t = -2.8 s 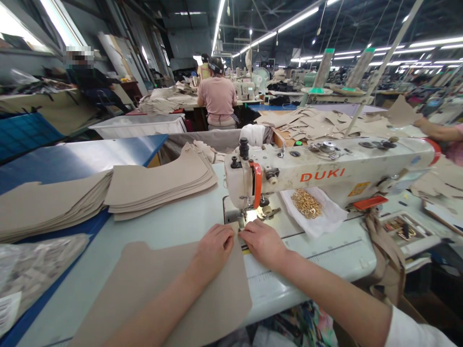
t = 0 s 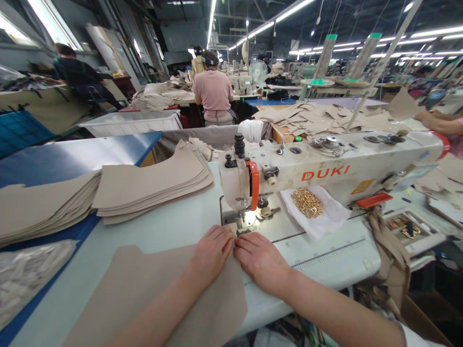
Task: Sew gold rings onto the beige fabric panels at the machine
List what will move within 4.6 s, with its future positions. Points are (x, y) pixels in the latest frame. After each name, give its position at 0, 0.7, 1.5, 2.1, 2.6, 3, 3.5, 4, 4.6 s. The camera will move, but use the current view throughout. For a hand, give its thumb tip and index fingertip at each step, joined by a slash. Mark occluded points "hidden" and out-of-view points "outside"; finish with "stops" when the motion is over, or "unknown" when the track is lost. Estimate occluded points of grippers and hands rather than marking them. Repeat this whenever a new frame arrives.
beige fabric panel: (163, 298) (162, 299) (182, 269) (183, 265) (182, 271) (181, 273) (179, 270) (181, 263) (180, 267)
left hand: (232, 235)/(236, 242) (232, 239)/(237, 241) (244, 222)/(248, 223) (242, 218)/(246, 221) (242, 220)/(246, 221) (240, 230)/(246, 221) (239, 233)/(246, 223) (238, 230)/(246, 221) (239, 228)/(244, 220)
right hand: (235, 258)/(232, 255) (235, 256)/(234, 251) (246, 238)/(245, 235) (246, 231)/(244, 231) (247, 236)/(244, 231) (245, 242)/(242, 238) (245, 241)/(242, 236) (244, 237)/(241, 234) (243, 236)/(240, 234)

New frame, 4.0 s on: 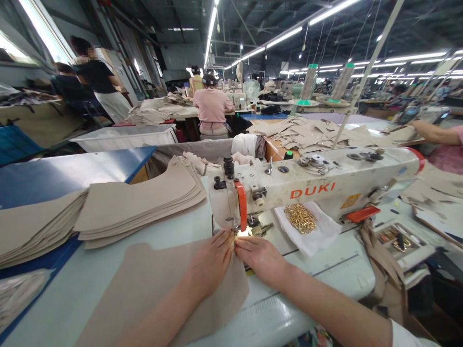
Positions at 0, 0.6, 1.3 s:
beige fabric panel: (168, 292) (167, 297) (156, 312)
left hand: (231, 250)/(239, 240) (231, 248)/(237, 238) (227, 261)/(234, 245)
right hand: (237, 258)/(234, 255) (236, 257)/(233, 255) (234, 271)/(230, 266)

